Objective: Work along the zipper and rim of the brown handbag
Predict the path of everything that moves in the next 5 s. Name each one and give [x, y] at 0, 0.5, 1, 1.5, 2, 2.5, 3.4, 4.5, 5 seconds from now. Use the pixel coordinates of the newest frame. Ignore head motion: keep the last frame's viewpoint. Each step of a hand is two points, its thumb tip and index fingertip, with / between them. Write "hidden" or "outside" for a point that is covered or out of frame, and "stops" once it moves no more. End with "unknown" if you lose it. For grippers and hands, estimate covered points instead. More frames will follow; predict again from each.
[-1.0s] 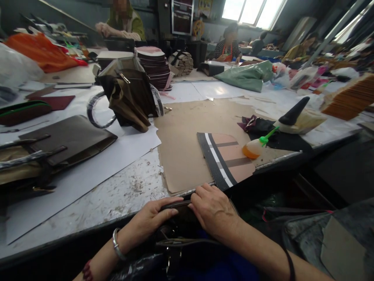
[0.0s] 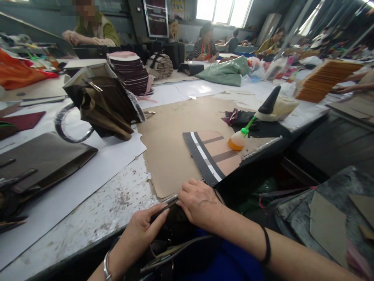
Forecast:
brown handbag: [172, 238] [177, 236] [179, 236] [180, 235] [182, 235] [180, 235] [183, 231] hidden hidden
left hand: [169, 213]/[175, 206] [174, 208]/[175, 211] [175, 205]/[175, 210] [176, 205]/[175, 211] [176, 207]/[174, 213] [178, 212]/[180, 213] [192, 208]/[188, 215] unknown
right hand: [180, 201]/[185, 203] [180, 201]/[185, 202] [191, 205]/[196, 203] [190, 201]/[195, 202] [190, 198]/[196, 197] [188, 201]/[194, 202] [198, 200]/[201, 200] unknown

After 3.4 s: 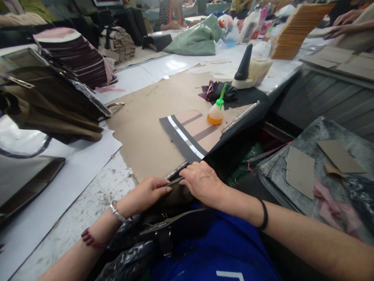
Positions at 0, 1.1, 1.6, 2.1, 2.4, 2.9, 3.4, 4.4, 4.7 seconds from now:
brown handbag: [169, 212] hidden hidden [196, 198] [175, 209] [175, 211] [174, 212] [180, 222] [180, 220]

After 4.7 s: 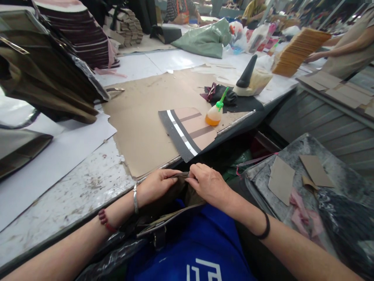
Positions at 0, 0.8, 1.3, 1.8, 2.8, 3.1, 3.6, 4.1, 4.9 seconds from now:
brown handbag: [167, 209] [167, 209] [168, 209] [169, 208] [170, 206] [162, 215] [155, 230] [155, 211] [153, 219]
left hand: [181, 181]/[187, 178] [183, 181]/[187, 178] [182, 182]/[186, 177] [183, 182]/[187, 176] [187, 174]/[188, 177] [185, 174]/[188, 175] [150, 180]/[155, 184] [153, 177]/[157, 183] [153, 174]/[156, 178]
right hand: [190, 179]/[193, 178] [189, 172]/[192, 174] [188, 171]/[187, 169] [187, 171]/[187, 172] [187, 177]/[187, 173] [176, 210]/[179, 192] [190, 205]/[203, 204] [189, 173]/[186, 164] [187, 174]/[179, 172]

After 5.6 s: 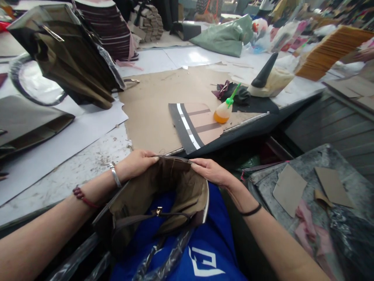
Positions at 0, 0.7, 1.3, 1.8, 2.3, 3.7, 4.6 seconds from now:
brown handbag: [157, 205] [155, 202] [153, 202] [154, 203] [157, 200] [151, 198] [145, 201]
left hand: [162, 160]/[162, 165] [162, 160]/[162, 165] [162, 160]/[161, 165] [163, 160]/[162, 165] [167, 158]/[166, 163] [167, 159]/[169, 164] [168, 162]/[169, 169]
right hand: [191, 165]/[184, 164] [189, 167]/[187, 169] [189, 167]/[189, 170] [190, 165]/[189, 170] [192, 164]/[186, 162] [182, 161]/[181, 159] [170, 164]/[173, 164]

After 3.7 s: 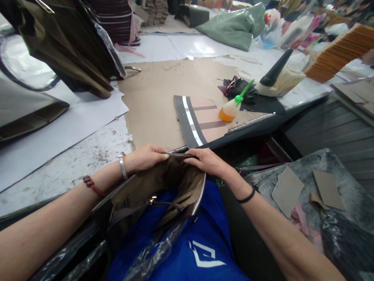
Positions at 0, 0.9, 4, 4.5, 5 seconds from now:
brown handbag: [153, 197] [148, 201] hidden hidden [176, 182]
right hand: [186, 160]/[184, 158] [174, 163]/[177, 163] unknown

